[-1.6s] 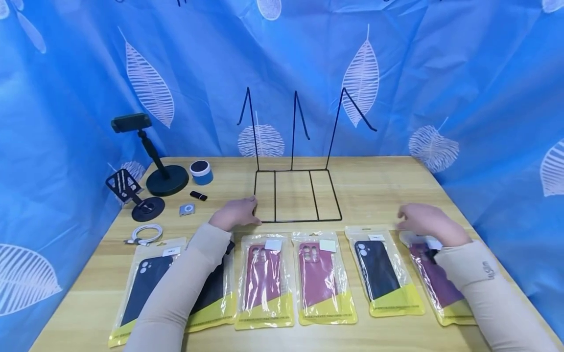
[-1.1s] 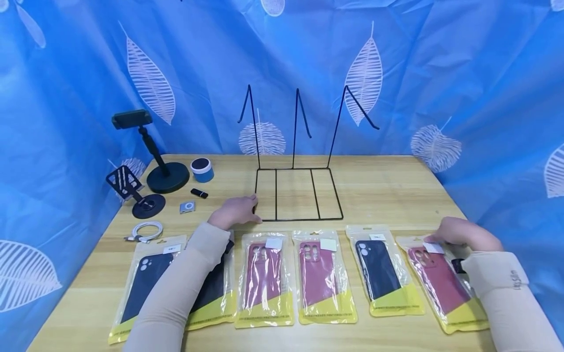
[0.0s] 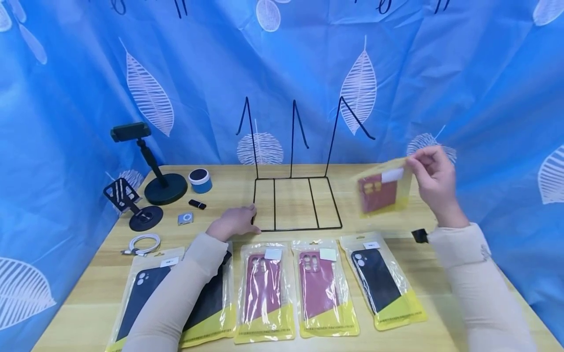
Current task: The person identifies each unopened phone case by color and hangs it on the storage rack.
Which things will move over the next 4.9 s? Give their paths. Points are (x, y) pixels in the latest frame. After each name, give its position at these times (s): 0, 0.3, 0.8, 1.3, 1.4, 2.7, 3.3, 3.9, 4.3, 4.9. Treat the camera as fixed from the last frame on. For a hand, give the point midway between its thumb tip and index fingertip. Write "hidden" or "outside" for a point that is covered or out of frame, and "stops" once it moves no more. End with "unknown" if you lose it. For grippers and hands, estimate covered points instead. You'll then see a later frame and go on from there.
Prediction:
dark pink phone case in yellow pouch: (382, 190) (367, 177) (358, 163) (342, 138) (340, 136) (343, 128) stops
black phone case in yellow pouch: (379, 279) (379, 279) (379, 279) (379, 279) (379, 279) (379, 279) (380, 285) (373, 260) (370, 204) (369, 172)
right hand: (415, 158) (405, 136) (394, 124) (373, 104) (372, 102) (370, 215) (377, 240) (387, 213) (399, 178) (398, 132)

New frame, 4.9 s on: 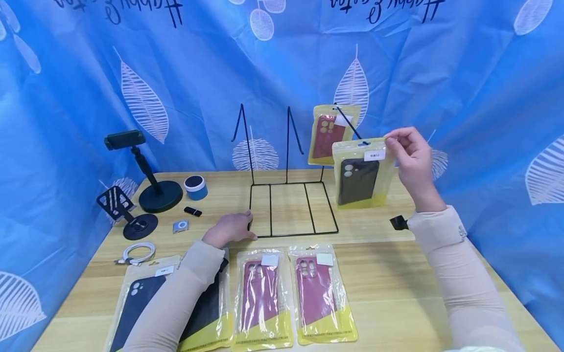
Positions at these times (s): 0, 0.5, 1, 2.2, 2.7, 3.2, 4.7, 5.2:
black phone case in yellow pouch: (362, 176) (351, 168) (341, 154) (336, 140) stops
pink phone case in yellow pouch: (320, 293) (320, 293) (320, 293) (320, 293) (320, 293) (320, 293) (333, 253) (353, 178)
right hand: (390, 137) (378, 130) (366, 117) (364, 106) (354, 172) (329, 242) (353, 210) (391, 146)

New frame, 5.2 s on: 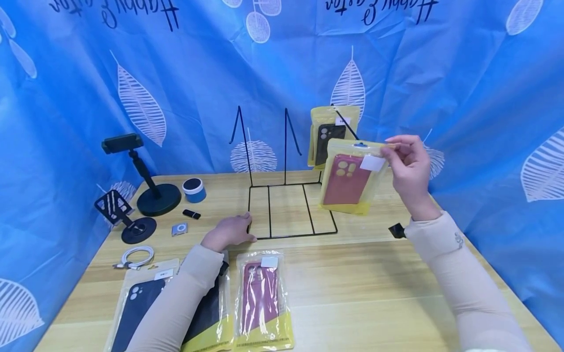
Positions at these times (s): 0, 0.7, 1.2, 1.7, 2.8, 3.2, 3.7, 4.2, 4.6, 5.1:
pink phone case in yellow pouch: (351, 178) (349, 172) (336, 153) (332, 144) stops
right hand: (387, 146) (381, 135) (364, 117) (359, 109) (329, 214) (326, 220) unknown

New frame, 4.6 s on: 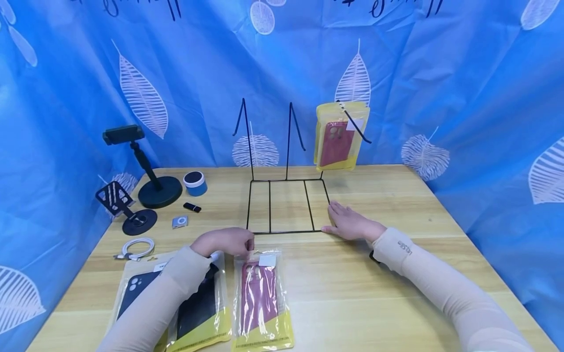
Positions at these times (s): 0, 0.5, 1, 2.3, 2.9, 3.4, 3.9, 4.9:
pink phone case in yellow pouch: (261, 298) (265, 288) (290, 220) (301, 172) (295, 156) (294, 144) (296, 136) (293, 135)
left hand: (246, 257) (255, 237) (276, 186) (284, 135) (284, 121) (283, 112) (283, 111) (256, 189)

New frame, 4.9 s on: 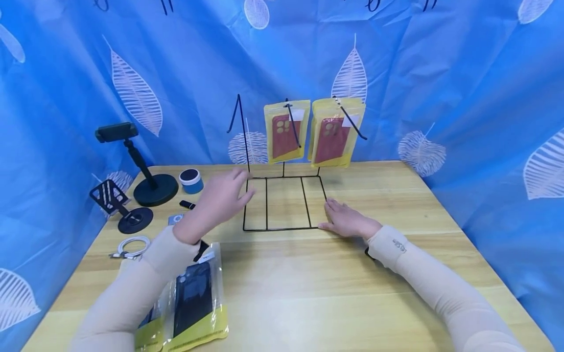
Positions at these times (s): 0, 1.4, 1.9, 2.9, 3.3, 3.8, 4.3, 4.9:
black phone case in yellow pouch: (195, 296) (195, 294) (199, 289) (283, 203) (295, 176) (291, 175) (292, 153) (288, 141)
left hand: (251, 186) (181, 258) (193, 244) (278, 169) (297, 141) (291, 135) (283, 120) (277, 110)

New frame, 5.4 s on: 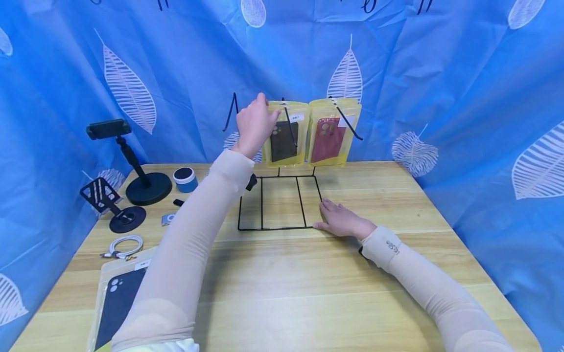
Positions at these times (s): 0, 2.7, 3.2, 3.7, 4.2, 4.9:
black phone case in yellow pouch: (122, 307) (122, 308) (124, 310) (127, 311) (129, 313) (135, 312)
left hand: (273, 107) (126, 276) unknown

